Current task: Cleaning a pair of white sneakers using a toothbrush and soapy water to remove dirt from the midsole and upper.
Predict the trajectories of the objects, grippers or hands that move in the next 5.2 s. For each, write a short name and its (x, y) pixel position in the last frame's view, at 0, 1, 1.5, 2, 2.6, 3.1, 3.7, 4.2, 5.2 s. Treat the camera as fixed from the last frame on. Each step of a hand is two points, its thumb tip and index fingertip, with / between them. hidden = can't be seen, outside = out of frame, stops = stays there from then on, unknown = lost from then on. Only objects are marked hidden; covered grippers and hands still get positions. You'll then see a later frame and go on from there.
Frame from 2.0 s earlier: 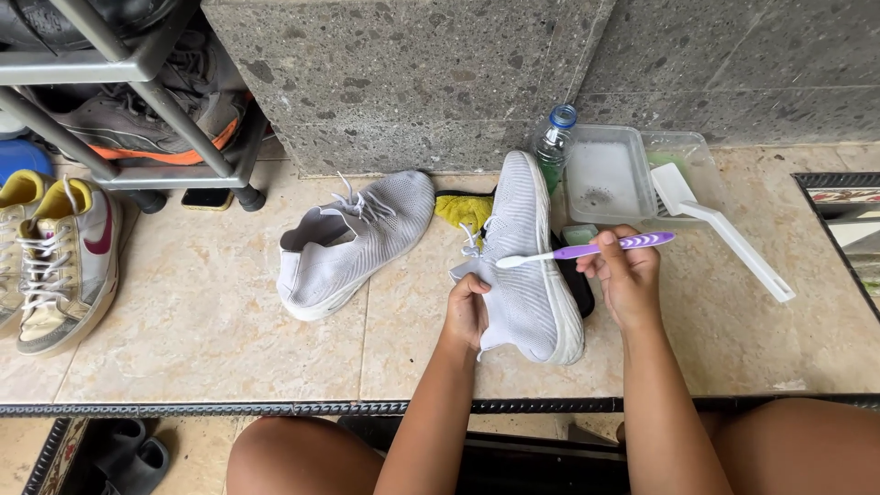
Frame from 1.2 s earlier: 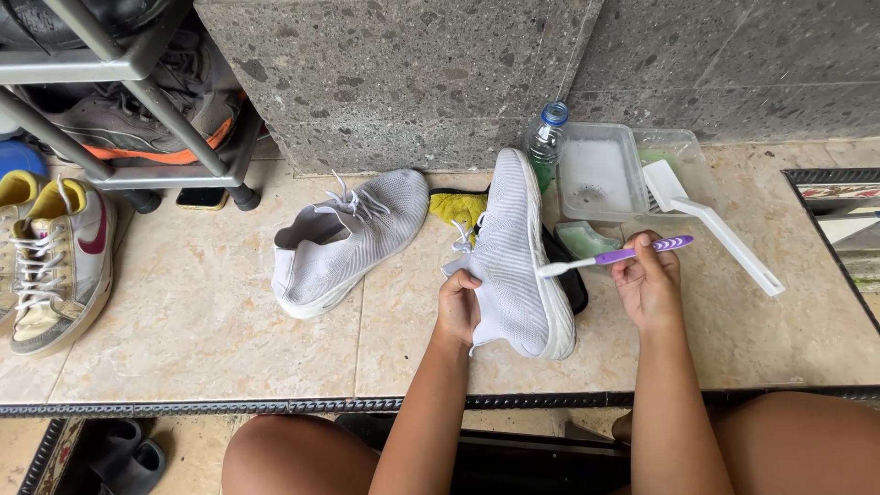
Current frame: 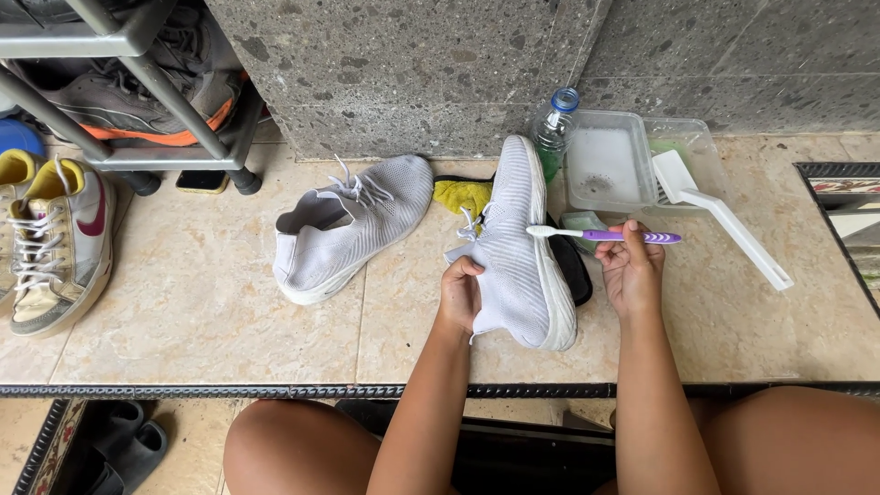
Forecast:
purple and white toothbrush: (604, 235) (586, 236) (619, 235) (606, 237) (612, 252) (683, 208) (689, 201) (663, 241) (618, 267)
right hand: (631, 220)/(615, 229) (607, 218)/(593, 231) (643, 219)/(629, 231) (623, 217)/(612, 234) (634, 226)/(619, 240) (695, 203)/(692, 206) (705, 197)/(691, 196) (682, 235)/(671, 236) (647, 246)/(635, 258)

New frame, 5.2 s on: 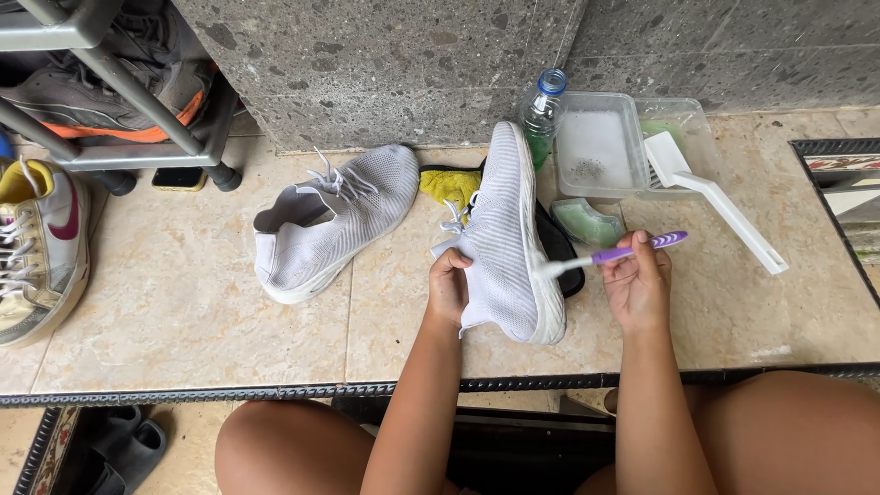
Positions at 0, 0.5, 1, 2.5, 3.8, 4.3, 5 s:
purple and white toothbrush: (612, 254) (598, 244) (605, 249) (599, 238) (599, 225) (597, 243) (619, 262)
right hand: (641, 232)/(628, 245) (625, 227)/(609, 238) (637, 228)/(616, 242) (628, 211)/(611, 230) (628, 199)/(609, 214) (620, 212)/(608, 231) (638, 233)/(627, 255)

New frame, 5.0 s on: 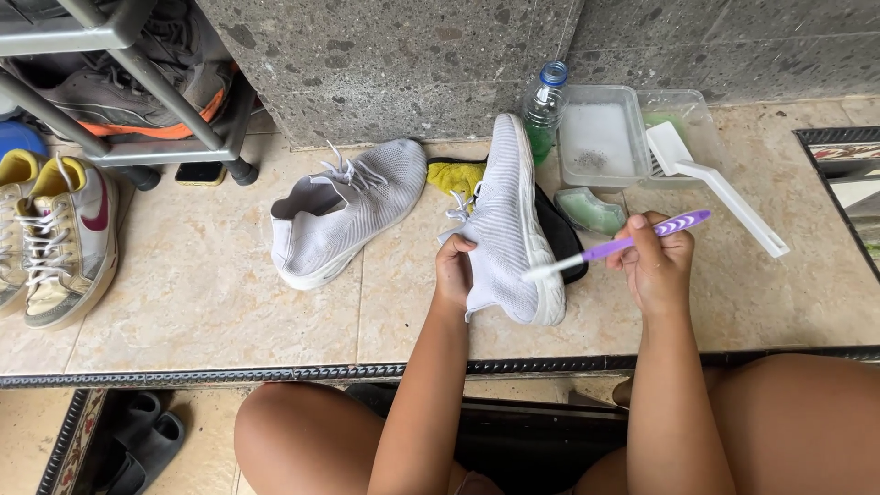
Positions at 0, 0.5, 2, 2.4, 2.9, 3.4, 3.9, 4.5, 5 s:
white knit sneaker: (510, 223) (510, 222) (487, 214) (495, 213) (496, 213) (494, 213) (494, 214) (488, 208) (486, 205)
purple and white toothbrush: (617, 246) (624, 252) (626, 243) (609, 261) (619, 257) (628, 246) (608, 263) (645, 265) (638, 243)
left hand: (472, 246)/(492, 226) (471, 246)/(493, 225) (447, 239)/(472, 211) (457, 236)/(478, 213) (457, 234)/(475, 213) (458, 235)/(476, 213) (459, 238)/(479, 216) (447, 219)/(466, 202) (436, 214)/(461, 195)
right hand: (636, 217)/(626, 239) (651, 227)/(633, 245) (661, 218)/(639, 232) (627, 229)/(615, 249) (643, 234)/(624, 247) (660, 232)/(637, 241) (627, 241)/(609, 258) (673, 243)/(652, 258) (676, 234)/(653, 236)

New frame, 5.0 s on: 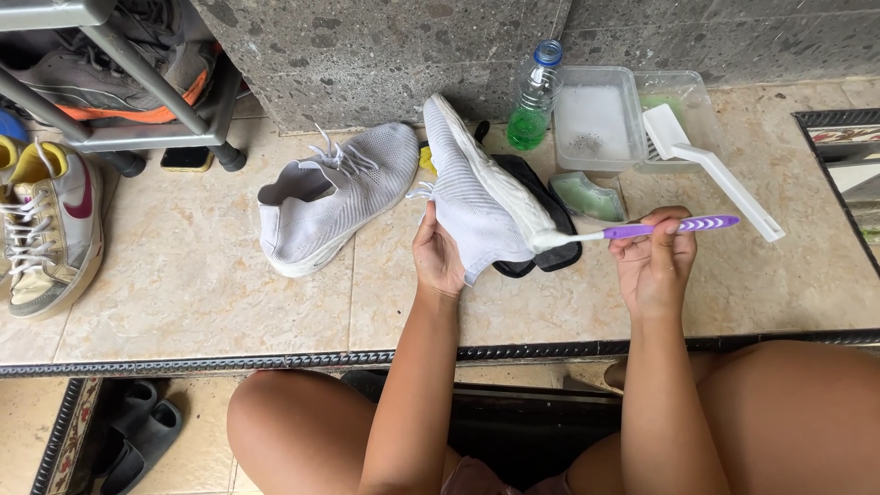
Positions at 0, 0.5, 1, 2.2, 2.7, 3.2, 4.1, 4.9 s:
white knit sneaker: (481, 193) (484, 190) (502, 191) (499, 164) (491, 178) (490, 179) (482, 209) (461, 209)
purple and white toothbrush: (637, 231) (649, 142) (662, 142) (659, 224) (626, 228) (653, 228) (573, 206) (664, 146)
left hand: (430, 202)/(456, 182) (448, 228)/(448, 184) (482, 253)/(460, 174) (512, 172)/(464, 112) (515, 211)/(499, 137) (519, 202)/(510, 156) (493, 267)/(477, 256) (462, 242)/(436, 237)
right hand: (675, 221)/(652, 223) (657, 134)/(641, 136) (688, 132)/(670, 137) (694, 219)/(682, 214) (662, 212)/(647, 215) (694, 214)/(678, 216) (601, 185)/(589, 196) (675, 132)/(674, 143)

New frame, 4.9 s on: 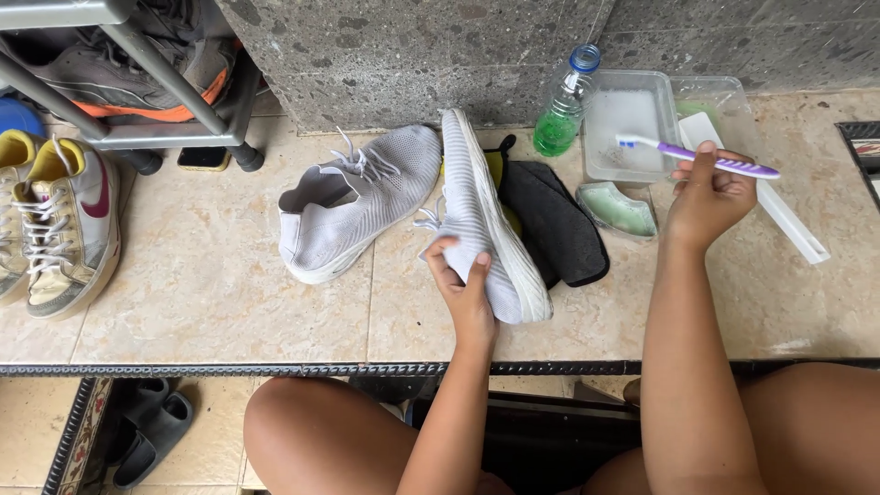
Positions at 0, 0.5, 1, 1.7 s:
white knit sneaker: (483, 220) (513, 204) (517, 206) (525, 206)
purple and white toothbrush: (697, 157) (705, 156) (615, 236) (622, 173)
left hand: (483, 255)/(456, 248) (500, 222)/(501, 179) (500, 229)/(489, 189) (498, 226)/(484, 186)
right hand: (710, 142)/(708, 154) (729, 146)/(717, 155) (644, 208)/(632, 220) (650, 160)/(636, 170)

